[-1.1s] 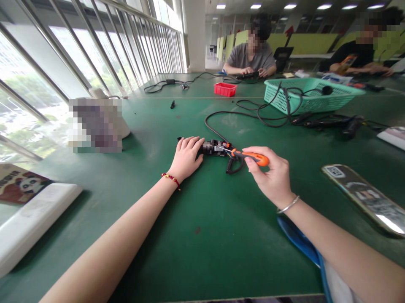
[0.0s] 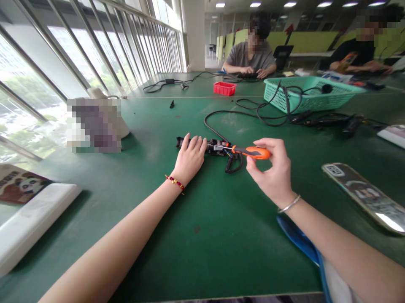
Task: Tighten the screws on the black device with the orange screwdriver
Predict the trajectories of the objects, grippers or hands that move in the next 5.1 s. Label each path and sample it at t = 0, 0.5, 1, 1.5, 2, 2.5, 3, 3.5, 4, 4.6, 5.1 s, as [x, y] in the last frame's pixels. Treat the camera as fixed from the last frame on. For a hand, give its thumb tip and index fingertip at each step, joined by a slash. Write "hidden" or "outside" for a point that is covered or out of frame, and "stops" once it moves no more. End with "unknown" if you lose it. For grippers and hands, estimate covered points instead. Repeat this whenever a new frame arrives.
right hand: [247, 159]/[255, 145] [244, 161]/[247, 154] [245, 158]/[252, 144] [246, 154]/[252, 148] [244, 157]/[248, 150] [247, 157]/[253, 143] [248, 156]/[255, 142] [245, 160]/[253, 142] [243, 161]/[250, 145] [241, 161]/[245, 153] [242, 160]/[246, 150]

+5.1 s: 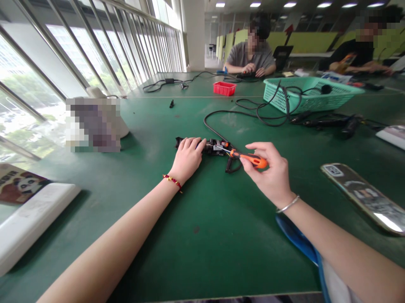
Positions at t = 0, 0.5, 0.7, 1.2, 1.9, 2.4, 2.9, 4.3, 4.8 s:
orange screwdriver: [245, 158] [245, 156] [243, 159] [231, 176] [226, 180] [224, 180] [239, 156] [255, 145] [247, 148]
black corded device: [207, 146] [207, 146] [207, 147] [205, 148] [126, 145] [119, 144] [163, 136] [233, 145] [221, 147]
left hand: [200, 153]/[207, 141] [201, 153]/[207, 141] [201, 154]/[207, 141] [205, 154]/[203, 137] [142, 148]/[125, 148] [120, 145]/[111, 138] [164, 138]/[161, 134] [154, 149]/[160, 149] [201, 163]/[203, 165]
right hand: [242, 160]/[246, 150] [244, 161]/[247, 147] [241, 162]/[244, 156] [227, 190]/[222, 180] [227, 193]/[218, 184] [225, 196]/[216, 185] [237, 167]/[232, 160] [250, 158]/[247, 146] [243, 161]/[239, 148]

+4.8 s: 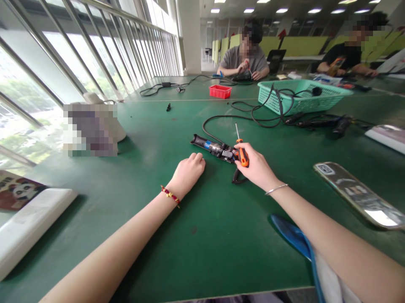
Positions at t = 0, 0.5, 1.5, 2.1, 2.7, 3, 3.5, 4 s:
orange screwdriver: [241, 149] [232, 153] [228, 156] [227, 155] [232, 154] [230, 159] [226, 160] [225, 163]
black corded device: [216, 149] [210, 151] [209, 153] [208, 153] [207, 152] [208, 152] [204, 149] [202, 150]
left hand: [198, 165]/[200, 167] [205, 153]/[208, 152] [210, 153]/[213, 152] [209, 153]/[214, 152] [206, 165]/[207, 157] [202, 160]/[205, 156] [195, 158]/[200, 154] [206, 158]/[209, 152]
right hand: [238, 163]/[234, 150] [230, 166]/[226, 154] [227, 168]/[220, 156] [227, 168]/[220, 156] [231, 166]/[225, 154] [229, 168]/[224, 158] [227, 169]/[222, 159] [225, 171]/[220, 160]

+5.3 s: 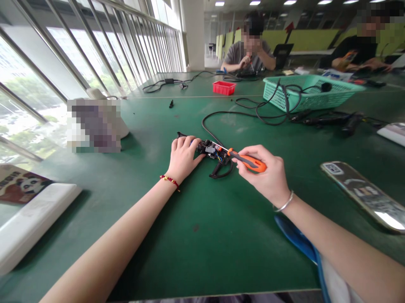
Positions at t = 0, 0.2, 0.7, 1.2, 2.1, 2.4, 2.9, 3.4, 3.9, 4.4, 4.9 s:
orange screwdriver: [241, 158] [242, 158] [237, 157] [251, 156] [250, 161] [249, 154] [249, 162] [250, 161] [248, 157] [248, 154] [248, 159]
left hand: [203, 154]/[202, 143] [203, 155]/[198, 143] [204, 155]/[202, 143] [210, 159]/[210, 147] [204, 156]/[205, 146] stops
right hand: [237, 164]/[239, 157] [236, 162]/[237, 156] [233, 164]/[233, 157] [253, 152]/[255, 146] [247, 158]/[251, 152] [251, 160]/[258, 144] [246, 163]/[250, 154] [247, 159]/[250, 153] [247, 161]/[253, 146] [248, 161]/[255, 145] [246, 161]/[250, 150]

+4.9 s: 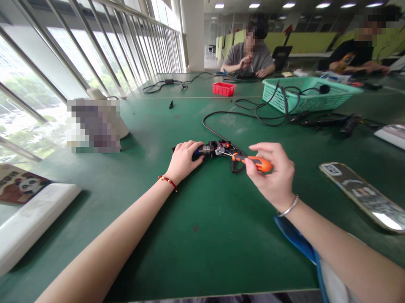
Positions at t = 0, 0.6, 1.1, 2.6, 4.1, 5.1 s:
right hand: [245, 162]/[250, 151] [246, 164]/[253, 147] [243, 164]/[249, 150] [246, 163]/[253, 147] [244, 162]/[247, 156] [254, 157]/[249, 164]

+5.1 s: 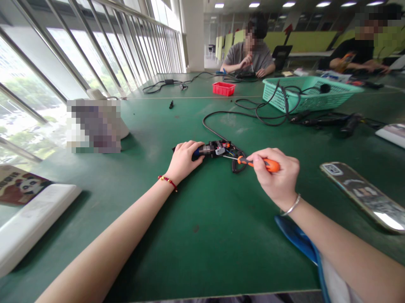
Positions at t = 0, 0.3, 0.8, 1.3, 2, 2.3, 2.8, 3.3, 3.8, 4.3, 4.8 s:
orange screwdriver: [255, 162] [259, 157] [256, 152] [255, 149] [254, 152] [254, 158] [253, 150] [254, 157] [254, 158] [253, 151] [255, 154]
right hand: [254, 157]/[250, 164] [260, 152]/[254, 158] [256, 152]/[261, 140] [256, 154]/[267, 137] [252, 154]/[265, 137] [251, 155]/[255, 147] [253, 156]/[269, 135] [250, 156]/[256, 144] [250, 156]/[255, 146] [253, 157]/[263, 139] [252, 156]/[257, 144]

